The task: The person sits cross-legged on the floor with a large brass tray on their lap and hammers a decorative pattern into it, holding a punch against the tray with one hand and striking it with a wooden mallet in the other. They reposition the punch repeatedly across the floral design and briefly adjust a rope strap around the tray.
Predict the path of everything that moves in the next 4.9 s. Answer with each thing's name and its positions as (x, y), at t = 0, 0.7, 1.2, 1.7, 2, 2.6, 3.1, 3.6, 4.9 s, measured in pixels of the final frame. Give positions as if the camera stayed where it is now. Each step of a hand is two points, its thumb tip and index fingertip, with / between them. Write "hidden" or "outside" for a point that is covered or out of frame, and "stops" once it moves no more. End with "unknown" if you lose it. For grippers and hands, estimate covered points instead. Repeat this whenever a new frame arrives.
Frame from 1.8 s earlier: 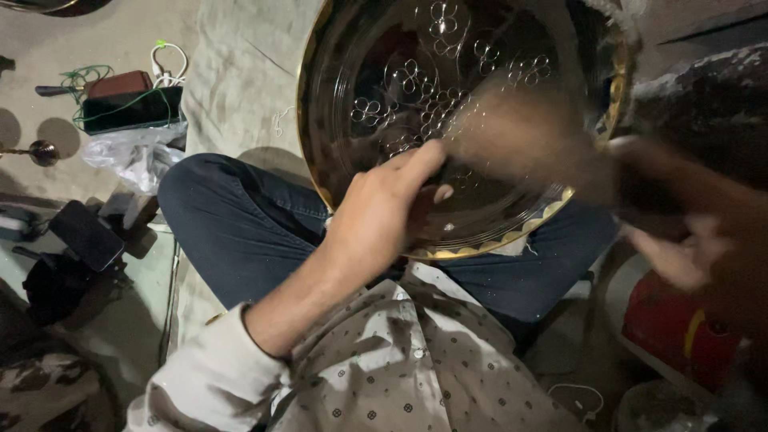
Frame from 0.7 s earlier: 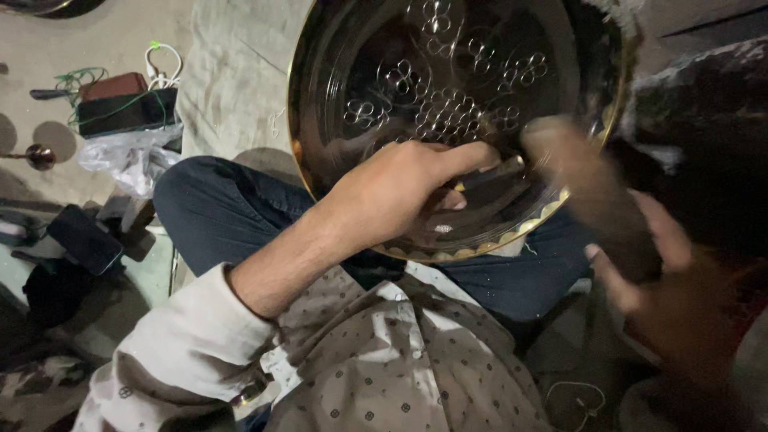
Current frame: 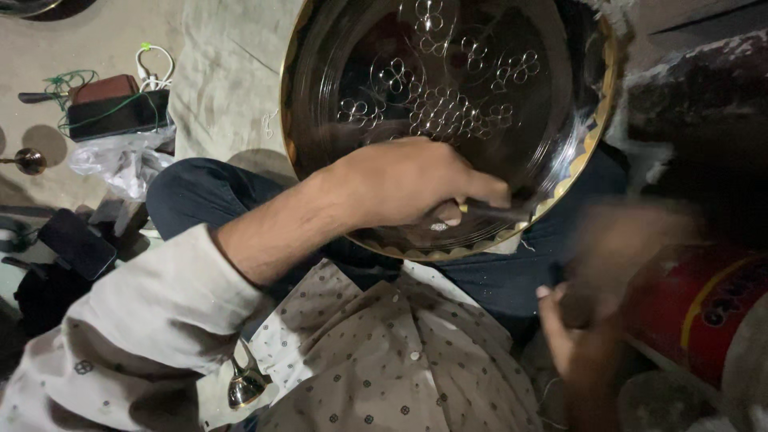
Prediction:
large black brass tray with floral pattern: (448, 92) (448, 92) (447, 101) (450, 106) (476, 35) (471, 44) (454, 48) (469, 41) (466, 49)
metal punch: (494, 212) (365, 146) (275, 99) outside outside (274, 14) outside (274, 85) (278, 55)
wooden mallet: (612, 258) (525, 280) (504, 284) stops
rope strap: (604, 7) (604, 7) (604, 7) (604, 7) outside outside outside (471, 61) (460, 39)
left hand: (456, 217)/(514, 195) (340, 148)/(325, 102) (313, 89)/(302, 51) outside outside (300, 0)/outside outside (296, 30)/(308, 18) (309, 23)/outside
right hand: (543, 293)/(574, 283) (504, 318)/(538, 282) (572, 102)/(622, 39) (569, 73)/(593, 46) (616, 29)/(636, 9) (601, 42)/outside (574, 57)/(610, 13) (591, 90)/(653, 40) (569, 111)/(610, 55)

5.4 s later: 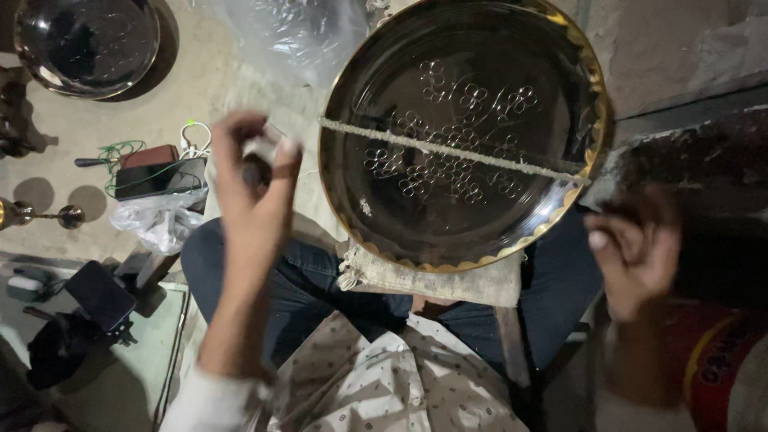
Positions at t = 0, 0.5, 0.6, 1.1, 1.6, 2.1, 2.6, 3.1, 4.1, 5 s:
metal punch: (253, 173) (341, 219) (376, 197) (460, 187) (459, 178) (427, 179) (441, 181) (477, 163) (502, 186) (401, 177)
wooden mallet: (510, 341) (511, 339) (543, 327) (629, 280) (582, 176) (554, 145) (572, 159) (632, 239) (598, 197) (500, 121)
left hand: (291, 151)/(267, 123) (361, 241)/(353, 206) (400, 235)/(388, 186) (465, 208)/(477, 167) (462, 201)/(471, 166) (447, 191)/(428, 165) (453, 194)/(450, 160) (472, 196)/(488, 149) (475, 198)/(503, 169) (431, 183)/(406, 164)
right hand: (591, 236)/(636, 194) (514, 363)/(531, 320) (555, 353)/(554, 331) (569, 336)/(587, 317) (621, 241)/(634, 204) (649, 195)/(646, 148) (651, 213)/(642, 159) (587, 298)/(616, 276) (600, 243)/(622, 207) (599, 132)/(589, 97)

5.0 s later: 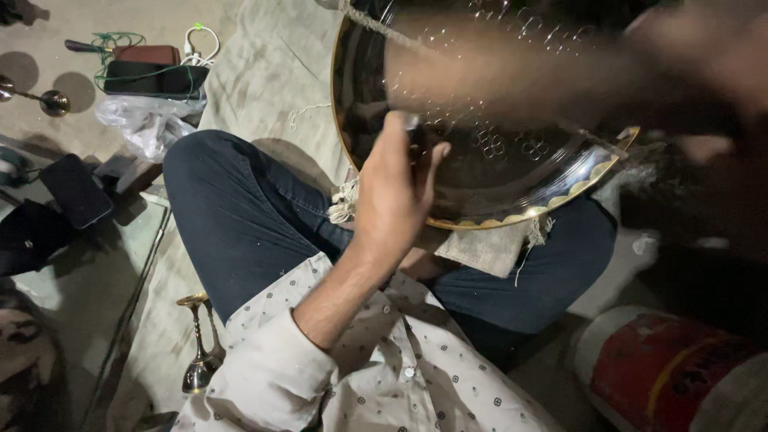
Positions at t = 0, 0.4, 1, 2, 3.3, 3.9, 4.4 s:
metal punch: (414, 134) (413, 159) (415, 159) (416, 133) (466, 128) (484, 144) (497, 140)
wooden mallet: (540, 78) (526, 106) (526, 108) (560, 102) (597, 70) (622, 163) (663, 227)
left hand: (443, 148)/(422, 121) (438, 149)/(403, 122) (442, 151)/(408, 129) (451, 148)/(415, 116) (470, 154)/(476, 110) (477, 165)/(496, 125) (488, 173)/(515, 132)
right hand: (631, 127)/(631, 88) (620, 112)/(617, 77) (630, 133)/(613, 62) (670, 118)/(651, 62) (664, 148)/(666, 100) (656, 212)/(669, 165) (579, 306)/(622, 287)

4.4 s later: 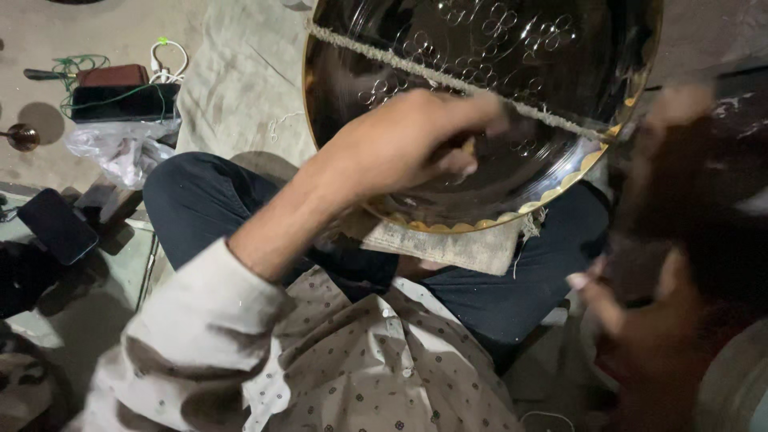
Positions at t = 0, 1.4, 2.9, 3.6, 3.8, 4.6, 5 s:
metal punch: (482, 130) (471, 112) (462, 140) (419, 143) (416, 147) (409, 170) (419, 150)
wooden mallet: (654, 198) (635, 233) (615, 127) (566, 85) (556, 114) (515, 122) (552, 113)
left hand: (477, 163)/(500, 120) (481, 145)/(489, 94) (464, 161)/(475, 119) (441, 160)/(420, 137) (440, 160)/(419, 135) (435, 162)/(408, 146) (446, 159)/(426, 135)
right hand: (578, 283)/(618, 260) (554, 277)/(604, 248) (629, 201)/(643, 163) (637, 153)/(628, 134) (644, 170)/(632, 138) (616, 159)/(601, 89) (632, 149)/(622, 101)

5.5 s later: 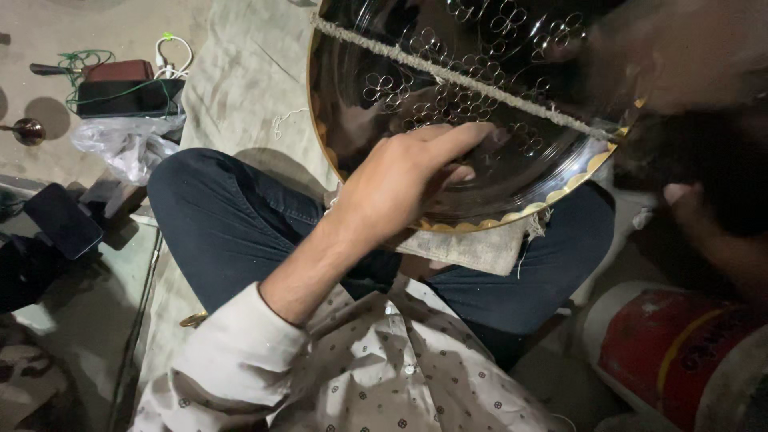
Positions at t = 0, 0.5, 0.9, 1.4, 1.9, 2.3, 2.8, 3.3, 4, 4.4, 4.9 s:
metal punch: (482, 146) (496, 162) (509, 193) (516, 196) (504, 184) (503, 186) (493, 159) (460, 147) (441, 143) (424, 139) (480, 154)
wooden mallet: (672, 84) (670, 197) (645, 258) (608, 285) (545, 260) (564, 256) (658, 217) (578, 174) (600, 111) (598, 145) (632, 204)
left hand: (468, 168)/(483, 125) (469, 180)/(516, 139) (472, 186)/(524, 179) (479, 192)/(525, 185) (463, 194)/(517, 172) (464, 191)/(510, 174) (463, 172)/(488, 145) (456, 171)/(471, 141) (439, 166)/(430, 145) (446, 160)/(432, 135) (466, 177)/(487, 145)
right hand: (663, 194)/(671, 162) (622, 251)/(660, 221) (566, 290)/(607, 271) (523, 313)/(559, 307) (494, 311)/(543, 278) (521, 294)/(565, 278) (568, 263)/(611, 233) (606, 238)/(630, 207) (642, 203)/(632, 131) (632, 211)/(642, 159) (584, 265)/(618, 238)

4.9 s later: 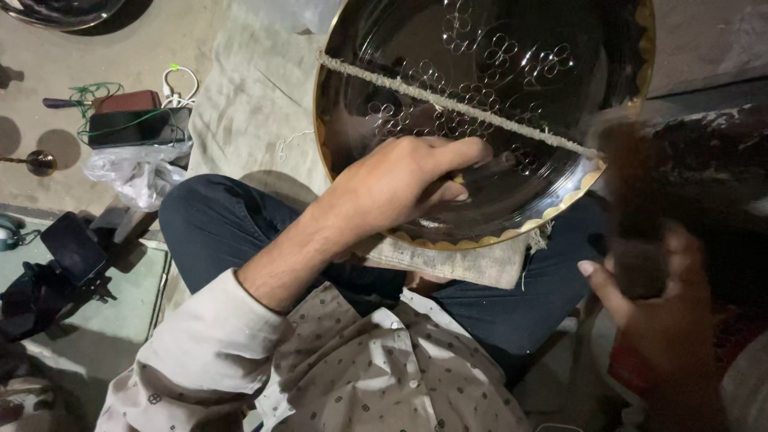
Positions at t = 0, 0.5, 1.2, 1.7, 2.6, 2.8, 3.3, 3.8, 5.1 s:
metal punch: (480, 168) (503, 187) (501, 223) (447, 147) (404, 140) (410, 166) (424, 132) (441, 142) (485, 146)
wooden mallet: (634, 210) (579, 245) (580, 293) (620, 270) (658, 65) (535, 117) (595, 61) (586, 113) (582, 188)
left hand: (467, 191)/(486, 159) (474, 201)/(509, 177) (474, 210)/(510, 217) (474, 167)/(472, 105) (438, 151)/(399, 125) (435, 154)/(403, 127) (448, 153)/(426, 123) (459, 156)/(457, 111) (466, 175)/(503, 135)
right hand: (589, 272)/(621, 244) (564, 290)/(606, 260) (498, 321)/(549, 294) (527, 309)/(571, 297) (637, 140)/(633, 65) (633, 134)/(631, 60) (635, 140)/(635, 69) (644, 158)/(652, 93) (614, 235)/(652, 209)

